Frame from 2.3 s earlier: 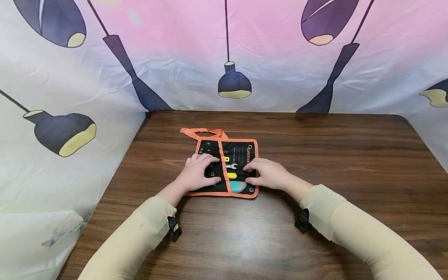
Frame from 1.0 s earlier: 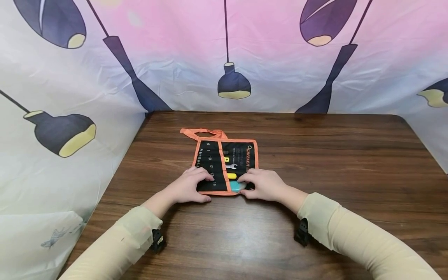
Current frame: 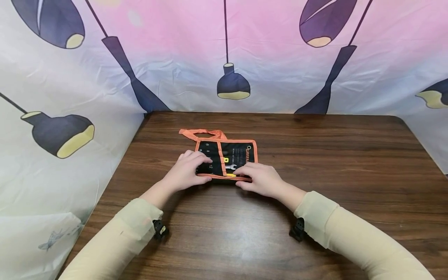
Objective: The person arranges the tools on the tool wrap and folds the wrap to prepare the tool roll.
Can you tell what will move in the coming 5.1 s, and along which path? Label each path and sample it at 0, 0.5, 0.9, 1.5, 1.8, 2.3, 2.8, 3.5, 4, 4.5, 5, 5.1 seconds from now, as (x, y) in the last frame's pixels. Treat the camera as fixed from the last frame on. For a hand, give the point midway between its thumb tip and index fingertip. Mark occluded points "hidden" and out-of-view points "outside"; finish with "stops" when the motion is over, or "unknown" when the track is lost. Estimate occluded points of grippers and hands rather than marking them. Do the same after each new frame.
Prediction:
left hand: (206, 171) (208, 165) (209, 167) (209, 169) (209, 172) (209, 172) (211, 173) (212, 171) (212, 168) (213, 166) stops
right hand: (230, 180) (231, 172) (231, 169) (232, 169) (231, 168) (230, 172) (231, 172) (232, 168) (232, 164) stops

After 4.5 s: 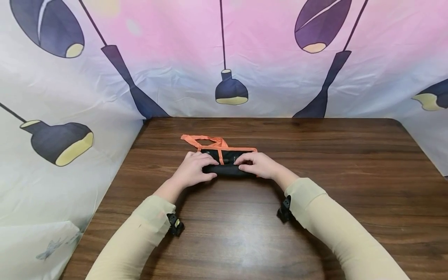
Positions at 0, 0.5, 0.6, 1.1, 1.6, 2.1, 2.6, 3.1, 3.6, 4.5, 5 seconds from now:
left hand: (212, 170) (212, 169) (212, 168) (212, 165) (212, 161) (213, 160) (214, 160) (215, 160) (215, 160) (217, 159) (217, 156)
right hand: (231, 166) (231, 168) (231, 169) (230, 164) (229, 162) (231, 162) (230, 161) stops

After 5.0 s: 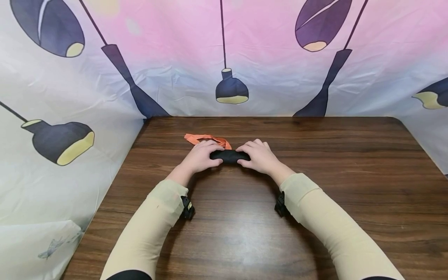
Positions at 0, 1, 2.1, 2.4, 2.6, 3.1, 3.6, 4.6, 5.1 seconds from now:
right hand: (231, 157) (232, 153) (235, 151) (235, 148) (235, 148) (234, 152) stops

